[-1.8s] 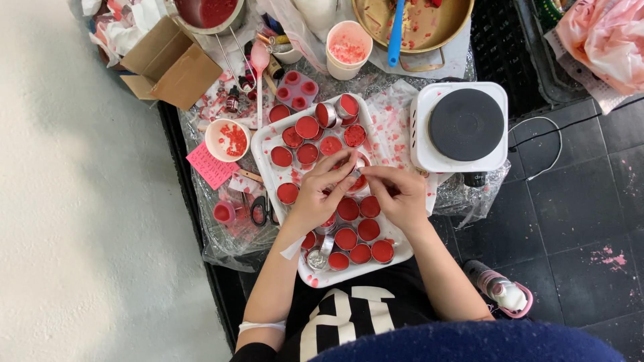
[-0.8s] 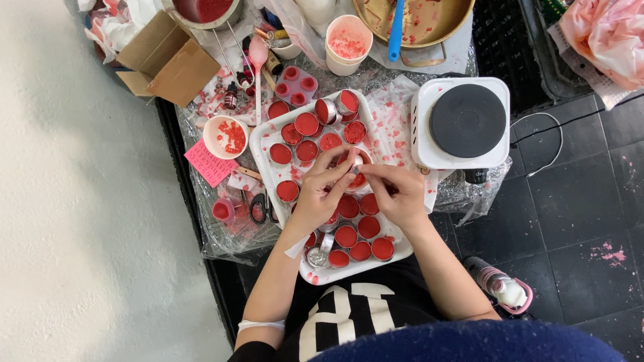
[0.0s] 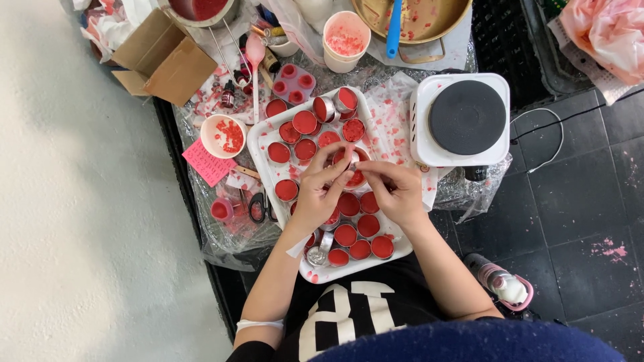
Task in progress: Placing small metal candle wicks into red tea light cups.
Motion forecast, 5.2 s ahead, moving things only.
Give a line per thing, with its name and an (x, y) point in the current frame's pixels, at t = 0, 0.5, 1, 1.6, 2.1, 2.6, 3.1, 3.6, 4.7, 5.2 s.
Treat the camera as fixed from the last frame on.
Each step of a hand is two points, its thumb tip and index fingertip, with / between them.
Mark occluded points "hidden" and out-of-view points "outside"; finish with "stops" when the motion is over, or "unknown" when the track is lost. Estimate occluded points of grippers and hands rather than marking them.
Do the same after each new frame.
red tea light in metal cup: (348, 160) (346, 160) (345, 161) (343, 163) (332, 162) (331, 162) (334, 159) (335, 167) (343, 169) (341, 168)
left hand: (351, 173)/(354, 149) (351, 176)/(353, 149) (350, 178)/(351, 151) (352, 177)/(344, 143) (348, 175)/(330, 144) (347, 172)/(329, 142) (346, 171)/(326, 138) (354, 180)/(328, 146) (346, 182)/(347, 149) (346, 183)/(345, 149)

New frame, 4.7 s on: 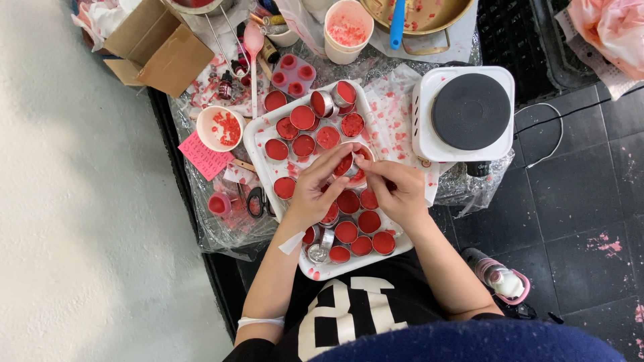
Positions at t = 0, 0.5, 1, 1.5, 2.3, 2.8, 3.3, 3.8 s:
thin metal pin tool: (357, 160) (360, 159) (358, 176) (366, 151) (360, 163) (358, 161) (361, 163) (362, 164)
left hand: (348, 178)/(350, 144) (348, 179)/(347, 144) (351, 182)/(340, 149) (347, 177)/(333, 145) (345, 175)/(333, 155) (352, 181)/(347, 163) (358, 182)/(348, 170) (359, 182)/(352, 168)
right hand: (368, 172)/(359, 159) (374, 170)/(366, 159) (361, 171)/(380, 178) (374, 163)/(370, 152) (370, 174)/(365, 162) stops

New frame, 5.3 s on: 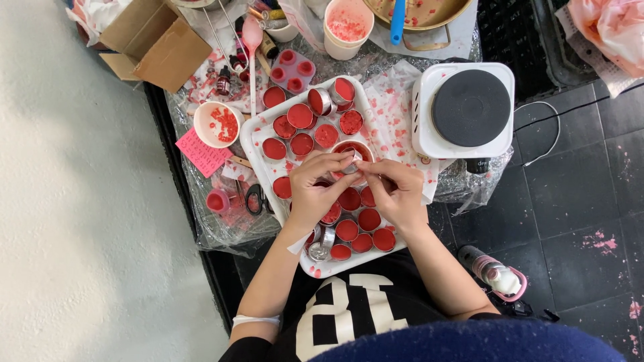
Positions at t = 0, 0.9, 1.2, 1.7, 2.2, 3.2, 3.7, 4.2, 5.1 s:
red tea light in metal cup: (351, 163) (351, 161) (354, 158) (340, 154) (340, 154) (345, 167) (343, 169) stops
thin metal pin tool: (357, 164) (358, 162) (364, 164) (375, 169) (362, 159) (360, 162) (357, 164) (358, 163) (356, 175)
left hand: (357, 176)/(351, 160) (358, 172)/(352, 155) (356, 173)/(355, 155) (345, 164)/(337, 146) (344, 165)/(338, 146) (352, 175)/(350, 158) (352, 176)/(352, 161) (349, 178)/(349, 160) (355, 181)/(353, 164)

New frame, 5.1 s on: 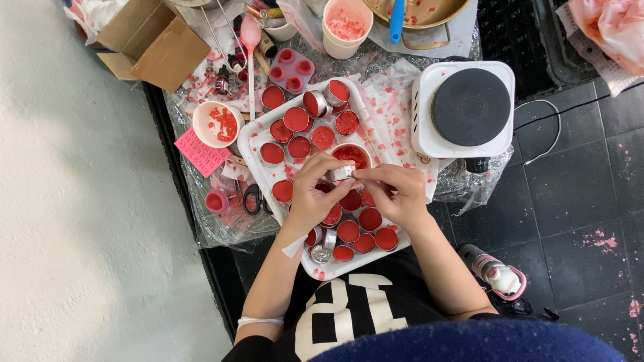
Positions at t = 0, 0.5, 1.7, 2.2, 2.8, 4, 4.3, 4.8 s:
thin metal pin tool: (354, 174) (355, 173) (369, 170) (358, 176) (357, 175) (360, 160) stops
right hand: (364, 180)/(359, 173) (367, 179)/(359, 171) (376, 173)/(375, 161) (370, 179)/(362, 174) (371, 179)/(362, 173) (368, 168)/(364, 159) stops

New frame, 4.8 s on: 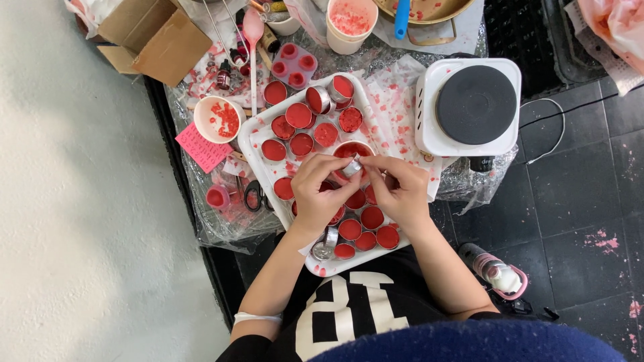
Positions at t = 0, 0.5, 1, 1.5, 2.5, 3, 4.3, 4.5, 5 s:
red tea light in metal cup: (351, 167) (349, 167) (351, 161) (338, 153) (334, 171) (342, 176) (357, 181) (354, 182) (352, 186)
thin metal pin tool: (360, 160) (359, 161) (359, 168) (380, 167) (362, 160) (367, 158) hidden hidden hidden
left hand: (356, 173)/(348, 159) (356, 171)/(348, 161) (358, 172)/(352, 158) (338, 168)/(331, 151) (343, 187)/(318, 154) (342, 187)/(334, 162) (348, 194)/(340, 174) (346, 193)/(339, 173) (341, 194)/(341, 174)
right hand: (369, 166)/(364, 159) (370, 167)/(364, 160) (370, 173)/(363, 166) (372, 163)/(380, 162) (363, 166)/(364, 157) (375, 165)/(370, 155) (365, 193)/(371, 172) stops

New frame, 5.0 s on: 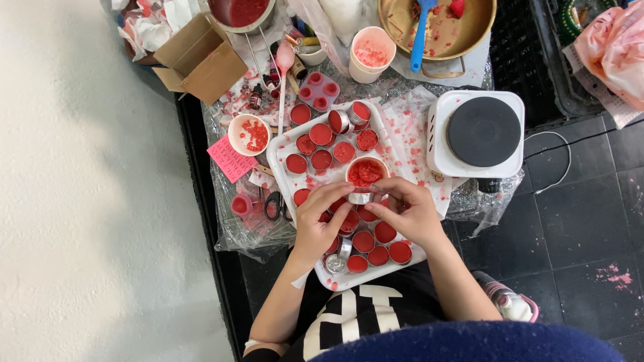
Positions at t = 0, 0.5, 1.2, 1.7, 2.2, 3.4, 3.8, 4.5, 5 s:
red tea light in metal cup: (359, 197) (325, 194) (321, 178) stops
red tea light in metal cup: (296, 163) (296, 163) (310, 167) (358, 177) (365, 177) (359, 183) stops
thin metal pin tool: hidden (379, 179) (376, 177) (377, 181) (373, 185) (366, 190) (374, 182) (366, 193) (366, 193)
left hand: (349, 205)/(349, 186) (315, 211)/(320, 199) (313, 184)/(306, 151) (357, 192)/(357, 159) (369, 193)/(366, 160) (362, 194)/(360, 175) (364, 194)/(359, 168) (361, 193)/(361, 172) (357, 195)/(356, 174)
right hand: (370, 208)/(373, 189) (379, 187)/(381, 179) (377, 184)/(376, 180) (383, 189)/(379, 179) (378, 192)/(377, 180) (374, 194)/(370, 186) (383, 187)/(382, 180) (372, 194)/(370, 187) (371, 194)/(369, 187)

